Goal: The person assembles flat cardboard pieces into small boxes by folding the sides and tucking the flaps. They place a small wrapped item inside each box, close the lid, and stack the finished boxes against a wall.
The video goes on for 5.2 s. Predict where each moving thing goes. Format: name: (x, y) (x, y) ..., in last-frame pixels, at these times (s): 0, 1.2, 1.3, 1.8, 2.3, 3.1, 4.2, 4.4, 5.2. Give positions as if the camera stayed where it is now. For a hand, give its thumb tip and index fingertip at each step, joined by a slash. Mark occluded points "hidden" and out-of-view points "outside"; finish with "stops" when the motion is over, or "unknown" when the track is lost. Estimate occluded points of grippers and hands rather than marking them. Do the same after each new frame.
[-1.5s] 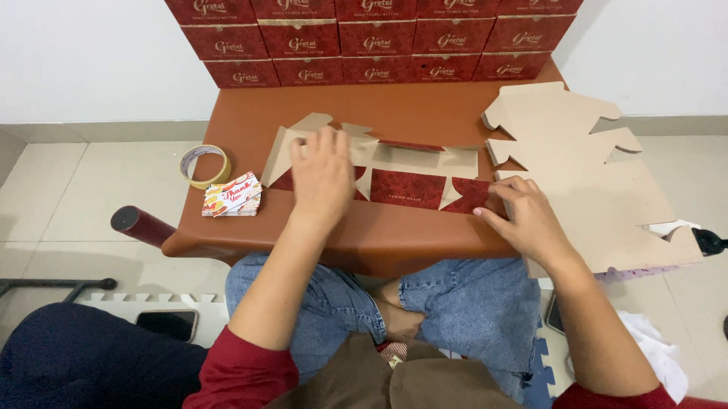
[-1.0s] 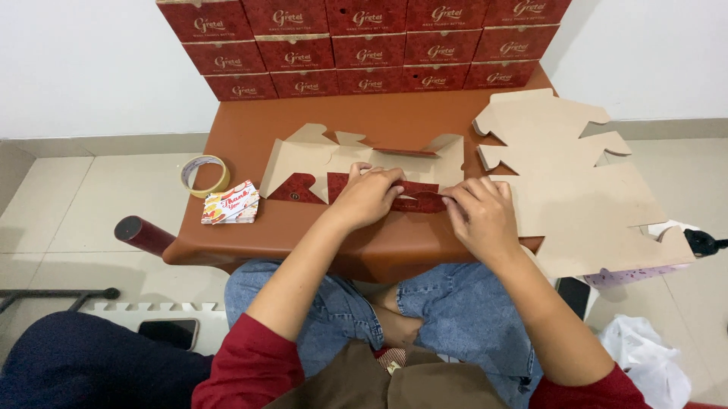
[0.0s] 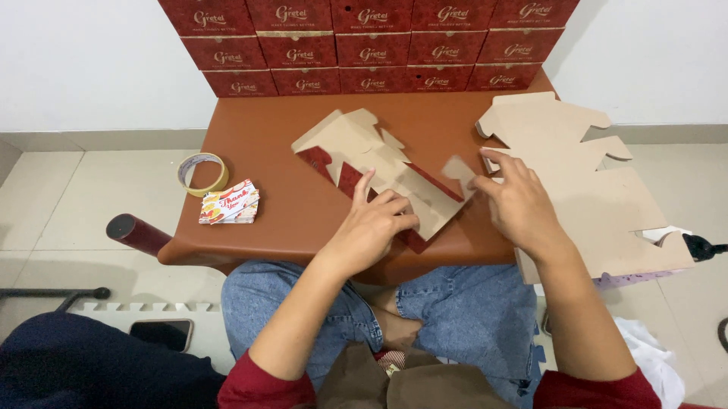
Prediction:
left hand: (401, 221)/(412, 228) (353, 241)/(348, 242) (345, 236)/(341, 239) (344, 234)/(340, 241) (358, 232)/(352, 233) (365, 219)/(355, 227) (344, 218)/(341, 203) (363, 231)/(372, 212) (318, 166)/(328, 165)
right hand: (494, 190)/(478, 188) (380, 216)/(377, 219) (386, 218)/(382, 220) (385, 217)/(380, 222) (381, 213)/(377, 216) (406, 197)/(397, 195) (426, 188)/(407, 188) (421, 194)/(408, 179) (388, 225)/(381, 215)

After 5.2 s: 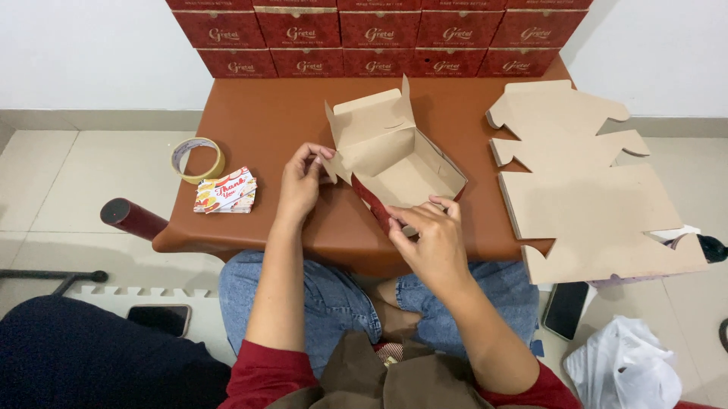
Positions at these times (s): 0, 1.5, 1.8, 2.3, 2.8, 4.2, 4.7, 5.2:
thank-you card: (225, 190) (225, 190) (225, 190) (222, 193) (214, 193) (409, 179) (405, 175) (408, 190)
left hand: (320, 157)/(331, 156) (361, 208)/(362, 206) (340, 211)/(338, 193) (224, 217)/(222, 208) (212, 202)/(179, 179) (388, 158)/(390, 163) (386, 152)/(387, 155) (381, 112)/(348, 84)
right hand: (392, 223)/(385, 213) (449, 216)/(433, 206) (423, 212)/(414, 203) (242, 185)/(245, 167) (240, 179)/(236, 173) (427, 162)/(422, 165) (414, 153)/(415, 161) (455, 118)/(472, 87)

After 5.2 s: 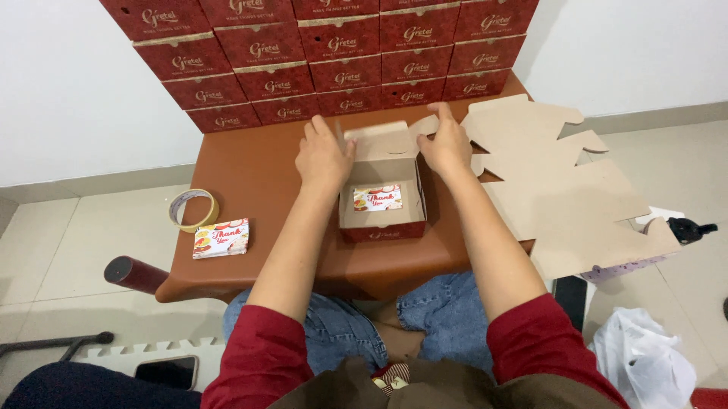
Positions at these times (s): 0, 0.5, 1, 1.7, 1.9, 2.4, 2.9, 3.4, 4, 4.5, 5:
red and tan folding cardboard box: (382, 191) (384, 198) (388, 206) (380, 203) (380, 204) (377, 202) (380, 202) (380, 199) (377, 200) stops
left hand: (354, 143)/(321, 122) (326, 187)/(323, 176) (341, 220)/(334, 190) (334, 217)/(332, 184) (333, 217)/(332, 183) (329, 219)/(332, 179) (344, 223)/(345, 210) (344, 225)/(343, 223) (343, 227)/(342, 227) (341, 236)/(343, 226) (345, 244)/(331, 217)
right hand: (421, 140)/(432, 111) (439, 176)/(438, 166) (436, 208)/(433, 174) (431, 202)/(424, 171) (430, 198)/(421, 164) (432, 218)/(416, 182) (422, 213)/(419, 200) (423, 219)/(418, 218) (424, 222)/(417, 221) (424, 227)/(409, 221) (415, 245)/(413, 224)

